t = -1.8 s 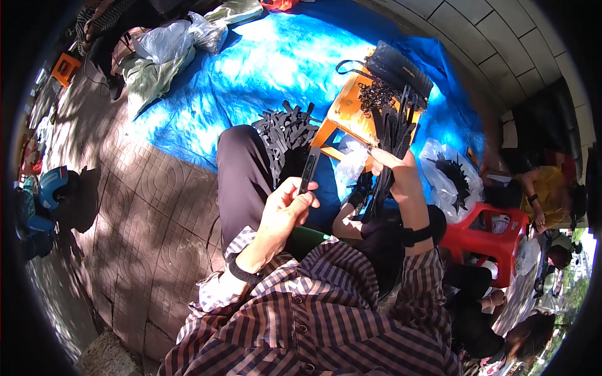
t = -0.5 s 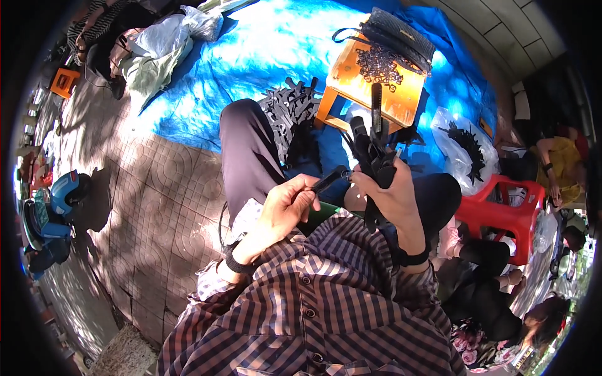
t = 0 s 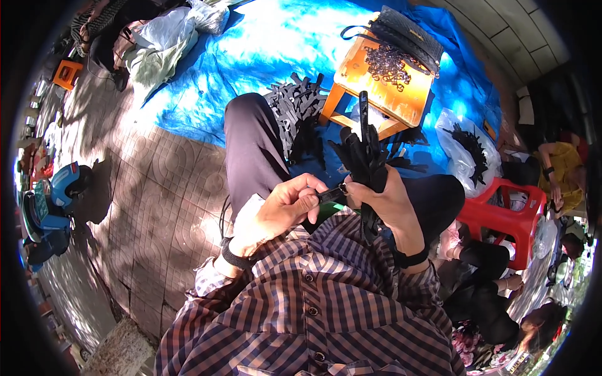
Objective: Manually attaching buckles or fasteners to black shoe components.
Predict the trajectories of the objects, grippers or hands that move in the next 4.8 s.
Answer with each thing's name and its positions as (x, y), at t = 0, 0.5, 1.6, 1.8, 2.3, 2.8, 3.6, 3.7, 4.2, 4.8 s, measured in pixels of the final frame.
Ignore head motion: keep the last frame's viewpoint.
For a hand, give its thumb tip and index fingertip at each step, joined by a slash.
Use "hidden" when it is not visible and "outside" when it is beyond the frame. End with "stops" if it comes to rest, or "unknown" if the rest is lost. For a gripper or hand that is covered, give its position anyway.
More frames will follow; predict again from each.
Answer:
bundle of black straps: (367, 164) (358, 166) (370, 170) (369, 170) (364, 169) (370, 180) (371, 175) (370, 174) (369, 169) (361, 168)
black shoe strap: (328, 196) (321, 185) (323, 201) (322, 202) (319, 199) (320, 209) (315, 206) (317, 205) (325, 201) (319, 212)
small metal buckle: (342, 190) (330, 180) (333, 198) (331, 198) (329, 195) (332, 206) (329, 201) (331, 199) (328, 199) (323, 201)
left hand: (316, 195)/(327, 191) (315, 191)/(324, 179) (331, 205)/(322, 194) (331, 206)/(322, 195) (327, 206)/(316, 193) (336, 215)/(330, 206) (330, 209)/(319, 201) (329, 208)/(319, 201) (312, 200)/(324, 195) (319, 203)/(319, 192)
right hand: (349, 183)/(352, 176) (337, 188)/(341, 181) (344, 182)/(348, 180) (345, 183)/(348, 180) (343, 184)/(347, 181) (344, 191)/(349, 187) (341, 187)/(344, 178) (342, 186)/(344, 177) (343, 188)/(342, 178) (327, 181)/(334, 174)

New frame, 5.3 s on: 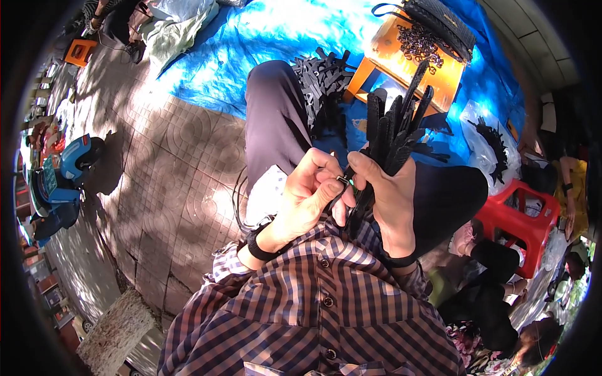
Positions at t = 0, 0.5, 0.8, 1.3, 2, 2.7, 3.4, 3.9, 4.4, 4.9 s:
bundle of black straps: (388, 149) (389, 150) (391, 151) (392, 154) (403, 150) (386, 148) (393, 149) (397, 131) (397, 140) (401, 133)
black shoe strap: (341, 185) (343, 186) (346, 185) (342, 189) (346, 180) (353, 158) (367, 177) (363, 165) (350, 168) (351, 160)
small metal buckle: (341, 180) (339, 191) (344, 196) (338, 192) (348, 171) (349, 164) (361, 185) (355, 172) hidden hidden
left hand: (336, 183)/(334, 176) (333, 192)/(336, 186) (331, 200)/(339, 193) (331, 191)/(331, 185) (337, 167)/(342, 168) (344, 174)/(347, 163) (355, 186)/(362, 193) (354, 180)/(362, 185) (342, 174)/(344, 184) (345, 171)/(350, 179)
right hand: (352, 156)/(360, 152) (352, 154)/(360, 162) (350, 160)/(358, 157) (347, 162)/(355, 162) (366, 154)/(372, 156) (370, 151)/(358, 155) (382, 144)/(375, 155) (375, 133)/(369, 127) (373, 147)/(376, 142) (364, 144)/(369, 137)

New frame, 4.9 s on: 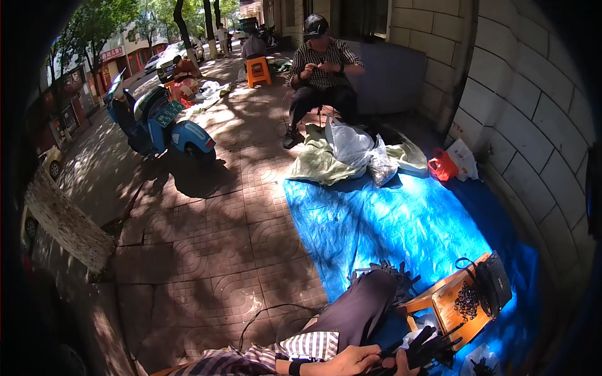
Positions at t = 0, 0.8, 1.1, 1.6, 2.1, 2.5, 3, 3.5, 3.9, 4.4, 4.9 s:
bundle of black straps: (423, 352) (412, 353) (413, 357) (411, 356) (418, 356) (419, 357) (418, 354) (415, 351) (416, 358) (422, 352) (481, 331)
black shoe strap: (387, 353) (382, 352) (385, 354) (382, 354) (381, 358) (383, 356) (392, 340) hidden hidden hidden hidden
black shoe strap: hidden hidden hidden hidden hidden hidden hidden (420, 331) (384, 319) (376, 358) (386, 358)
small metal buckle: hidden (380, 353) (381, 355) (382, 354) (381, 355) (381, 355) (391, 340) hidden hidden hidden hidden
left hand: (380, 357)/(378, 363) (376, 354)/(376, 354) (374, 358)/(378, 353) (376, 362)/(378, 353) (376, 362)/(368, 363) (376, 354)/(380, 355) (387, 341)/(380, 348) (417, 333)/(414, 331) (402, 304)/(401, 311) (396, 348)/(399, 356) (382, 358)/(394, 355)
right hand: (400, 349)/(404, 347) (387, 356)/(393, 353) (387, 356)/(394, 355) (384, 358)/(390, 356) (393, 356)/(397, 355) (397, 354)/(406, 348) (409, 349)/(409, 347) (403, 350)/(403, 347) (407, 357)/(406, 353) (405, 350)/(409, 349) (472, 329)/(476, 329)

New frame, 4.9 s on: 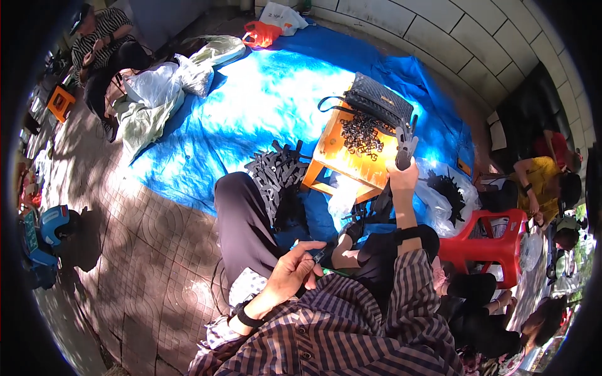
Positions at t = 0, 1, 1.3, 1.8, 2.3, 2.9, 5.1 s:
bundle of black straps: (404, 158) (390, 181) (382, 246) (356, 250) (354, 255) (344, 252) (343, 246)
black shoe strap: (320, 256) (320, 266) (336, 270) (329, 259) (309, 263) (305, 258) (308, 276)
left hand: (315, 260)/(324, 247) (315, 271)/(318, 265) (326, 274)/(329, 268) (333, 273)/(328, 262) (319, 270)/(313, 263) (317, 272)/(311, 258) (323, 279)/(312, 266)
right hand: (391, 161)/(396, 158) (372, 194)/(375, 190) (363, 262)/(366, 257) (337, 266)/(338, 253) (330, 267)/(335, 255) (323, 265)/(326, 261) (321, 261)/(327, 247)

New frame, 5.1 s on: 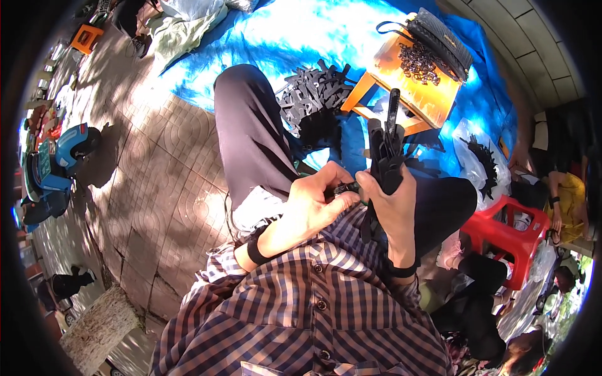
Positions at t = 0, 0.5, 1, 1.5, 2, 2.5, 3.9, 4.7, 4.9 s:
bundle of black straps: (386, 164) (399, 165) (398, 163) (396, 159) (385, 162) (384, 159) (368, 158) (373, 157) (377, 157)
black shoe strap: (339, 191) (341, 191) (339, 189) (347, 182) (343, 199) (343, 186) (334, 181) (329, 174) (331, 173)
small metal buckle: (351, 187) (353, 188) (353, 184) (352, 180) (348, 191) (341, 186) (330, 183) (323, 174) (327, 173)
left hand: (356, 199)/(345, 182) (353, 197)/(343, 183) (350, 194)/(341, 179) (341, 183)/(345, 185) (345, 194)/(351, 192) (340, 188)/(337, 180) (329, 183)/(329, 179) (320, 176)/(320, 172) (330, 176)/(329, 167)
right hand: (359, 175)/(367, 163) (369, 170)/(374, 175) (367, 165)/(375, 168) (364, 170)/(369, 167) (358, 170)/(362, 170) (354, 164)/(359, 163) (338, 167)/(347, 167) (339, 164)/(341, 172) (344, 167)/(346, 162)

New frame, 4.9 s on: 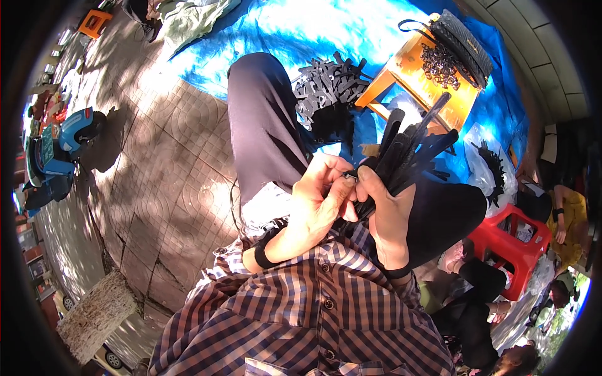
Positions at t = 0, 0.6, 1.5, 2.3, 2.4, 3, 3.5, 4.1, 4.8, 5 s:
bundle of black straps: (398, 163) (416, 158) (407, 160) (405, 166) (395, 167) (379, 161) (346, 146) (387, 137) (421, 150) (410, 157)
black shoe strap: (349, 175) (361, 165) (371, 188) (362, 167) (358, 172) (355, 174) (354, 171) (353, 169) (348, 151) (365, 172)
small metal buckle: (345, 175) (355, 172) (362, 195) (357, 177) (353, 182) (351, 179) hidden hidden (341, 158) (362, 173)
left hand: (348, 178)/(347, 169) (346, 180)/(351, 165) (359, 196)/(360, 208) (349, 185)/(354, 179) (349, 189)/(353, 181) (347, 181)/(352, 168) (326, 178)/(329, 165) (357, 179)/(351, 173) (337, 165)/(349, 163) (357, 178)/(363, 181)
right hand: (364, 170)/(365, 165) (388, 162)/(385, 157) (393, 159)/(391, 150) (373, 173)/(379, 163) (363, 184)/(369, 165) (352, 186)/(354, 163) (327, 169)/(337, 134) (365, 162)/(366, 154) (392, 154)/(391, 151) (378, 164)/(384, 154)

